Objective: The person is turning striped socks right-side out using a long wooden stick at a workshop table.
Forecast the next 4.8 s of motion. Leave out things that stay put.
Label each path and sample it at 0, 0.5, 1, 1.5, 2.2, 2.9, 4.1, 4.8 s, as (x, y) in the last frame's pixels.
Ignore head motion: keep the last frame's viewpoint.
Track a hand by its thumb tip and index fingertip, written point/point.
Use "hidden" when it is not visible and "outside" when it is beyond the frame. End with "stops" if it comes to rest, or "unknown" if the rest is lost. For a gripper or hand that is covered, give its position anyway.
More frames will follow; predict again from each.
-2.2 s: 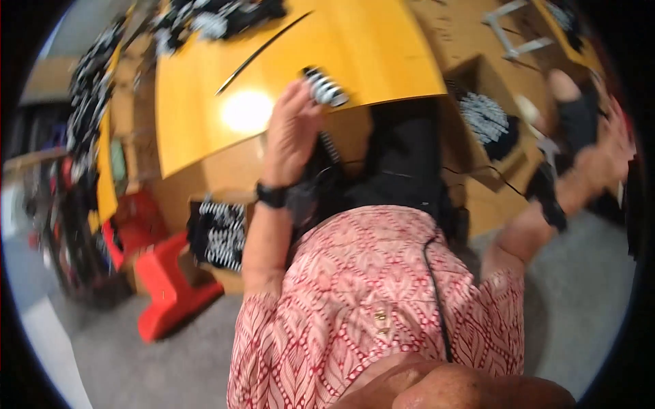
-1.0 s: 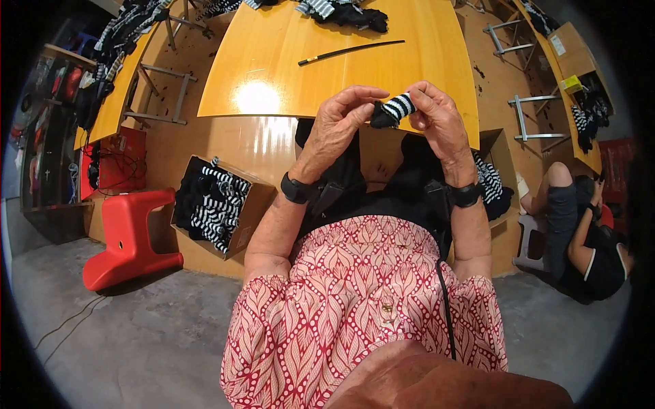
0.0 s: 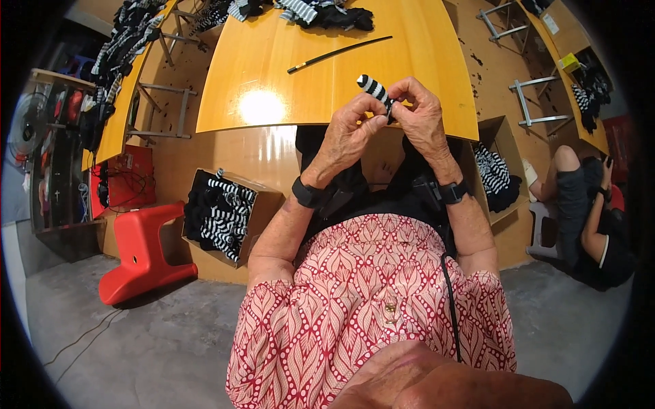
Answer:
black-and-white striped sock: (377, 93) (374, 98) (374, 99) (369, 104) (368, 101) (316, 105) (321, 88) (312, 61)
long thin dark stick: (340, 51) (340, 51) (340, 51) (340, 51) (340, 51) (340, 51) (359, 112) (368, 119)
left hand: (382, 117)/(379, 113) (368, 109)/(364, 99) (359, 107)/(358, 102) (355, 108)/(357, 102) (359, 109)/(352, 104) (300, 87)/(315, 83) (306, 70)/(320, 69) (322, 57)/(339, 64)
right hand: (390, 107)/(388, 98) (384, 106)/(382, 102) (376, 116)/(381, 116) (373, 119)/(380, 112) (381, 113)/(379, 103) (352, 88)/(345, 79) (398, 142)/(380, 121) (383, 141)/(375, 122)

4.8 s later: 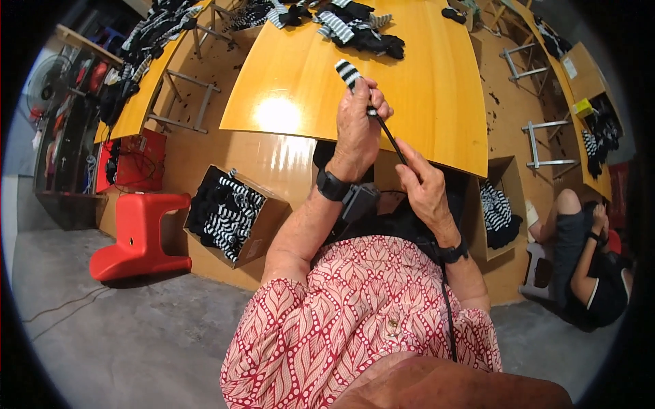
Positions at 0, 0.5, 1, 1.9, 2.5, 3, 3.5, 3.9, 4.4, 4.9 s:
black-and-white striped sock: (350, 78) (369, 74) (360, 86) (369, 97) (389, 89) (374, 95) (370, 81) (379, 76) (397, 76) (372, 86)
long thin dark stick: (392, 141) (405, 135) (396, 133) (404, 141) (410, 138) (399, 146) (394, 132) (397, 123) (401, 133) (403, 142)
left hand: (360, 76)/(374, 84) (389, 85)/(401, 99) (326, 46)/(355, 42) (334, 50)/(368, 47) (381, 49)/(393, 54) (335, 47)/(364, 43) (325, 34)/(345, 26) (345, 22)/(358, 14) (400, 56)/(409, 48) (350, 51)/(375, 48)
right hand: (403, 164)/(398, 144) (411, 149)/(409, 136) (418, 162)/(407, 150) (419, 165)/(415, 152) (415, 152)/(413, 138) (406, 167)/(401, 150) (410, 169)/(410, 144) (409, 158)/(409, 135) (412, 133)/(414, 126) (406, 150)/(407, 152)

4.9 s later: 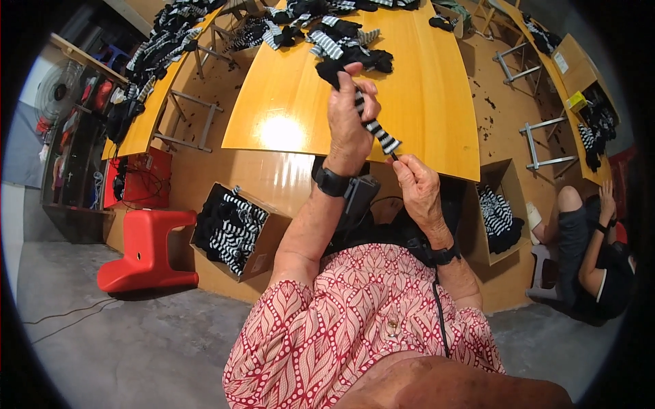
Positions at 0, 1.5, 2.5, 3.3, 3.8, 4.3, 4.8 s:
black-and-white striped sock: (360, 105) (381, 124) (406, 144) (402, 142) (391, 140) (388, 130) (385, 137)
left hand: (337, 73)/(362, 68) (365, 106)/(373, 90) (374, 127)/(374, 103) (384, 129)/(386, 126) (354, 110)/(368, 106) (371, 114)/(371, 116) (355, 107)/(358, 103)
right hand: (396, 164)/(397, 166) (427, 178)/(410, 183) (434, 195)/(429, 205) (430, 190)/(417, 195) (429, 186)/(420, 197) (421, 180)/(412, 176) (420, 186)/(415, 162)

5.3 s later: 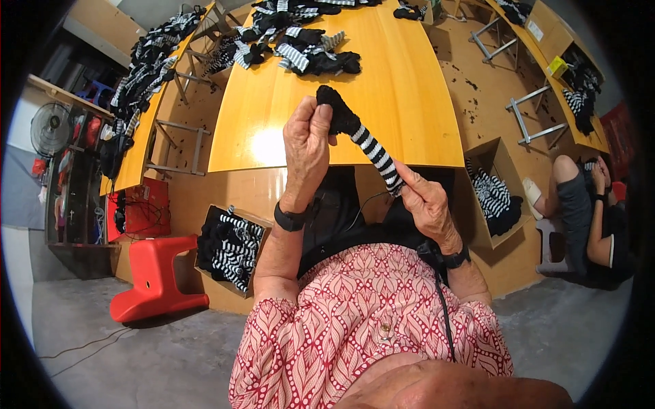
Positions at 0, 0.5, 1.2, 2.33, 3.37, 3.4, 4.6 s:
black-and-white striped sock: (360, 135) (365, 141) (350, 142) (351, 123) (361, 126) (359, 129) (364, 134)
left hand: (329, 104)/(336, 116) (346, 131)/(347, 138) (320, 109)/(327, 103) (319, 111)/(325, 111) (332, 119)/(317, 88) (329, 124)/(306, 81) (352, 127)/(356, 125)
right hand: (406, 188)/(396, 163) (402, 186)/(391, 165) (399, 190)/(383, 166) (393, 180)/(386, 157) (406, 180)/(395, 162) (408, 182)/(395, 165) (400, 182)/(393, 162)

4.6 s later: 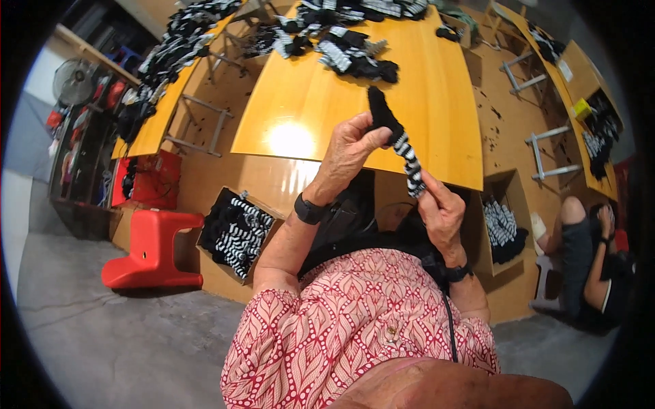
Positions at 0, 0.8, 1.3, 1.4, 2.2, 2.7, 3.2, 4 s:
black-and-white striped sock: (398, 140) (393, 135) (385, 145) (397, 143) (405, 124) (395, 124) (385, 116) (383, 114)
left hand: (389, 131)/(392, 130) (370, 113)/(379, 112) (363, 110)/(369, 103) (375, 108)/(377, 97) (378, 114)/(378, 103) (379, 116)/(379, 108) (373, 116)/(373, 111) (369, 99)/(381, 99)
right hand: (423, 193)/(419, 172) (423, 190)/(418, 170) (419, 203)/(413, 183) (426, 201)/(422, 180) (427, 188)/(432, 165) (420, 187)/(421, 166) (412, 176)/(411, 155) (409, 176)/(410, 152)

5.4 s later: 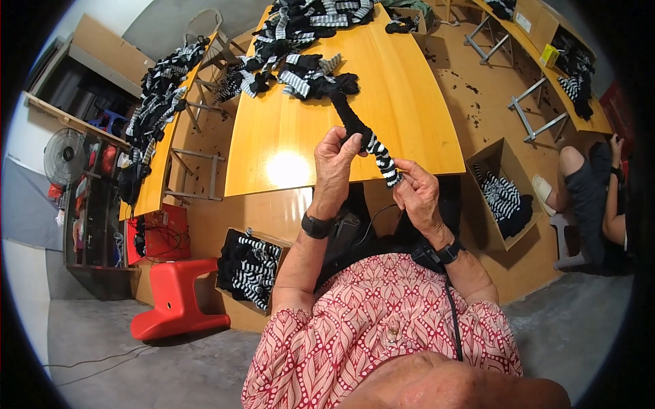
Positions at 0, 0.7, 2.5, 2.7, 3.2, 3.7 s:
black-and-white striped sock: (367, 139) (289, 126) (346, 173) (286, 189) (245, 267) (232, 250)
long thin dark stick: hidden (375, 169) (327, 128) stops
black-and-white striped sock: (304, 87) (304, 87) (304, 87) (304, 87) (299, 83) (282, 109)
left hand: (358, 136)/(356, 134) (267, 110)/(268, 110) (339, 194)/(344, 201) (275, 203)/(282, 205) (246, 271)/(251, 270) (266, 213)/(267, 204)
right hand: (396, 182)/(389, 165) (406, 191)/(400, 180) (370, 138)/(374, 141) (360, 119)/(367, 124) (316, 87)/(313, 88) (312, 115)/(302, 107)

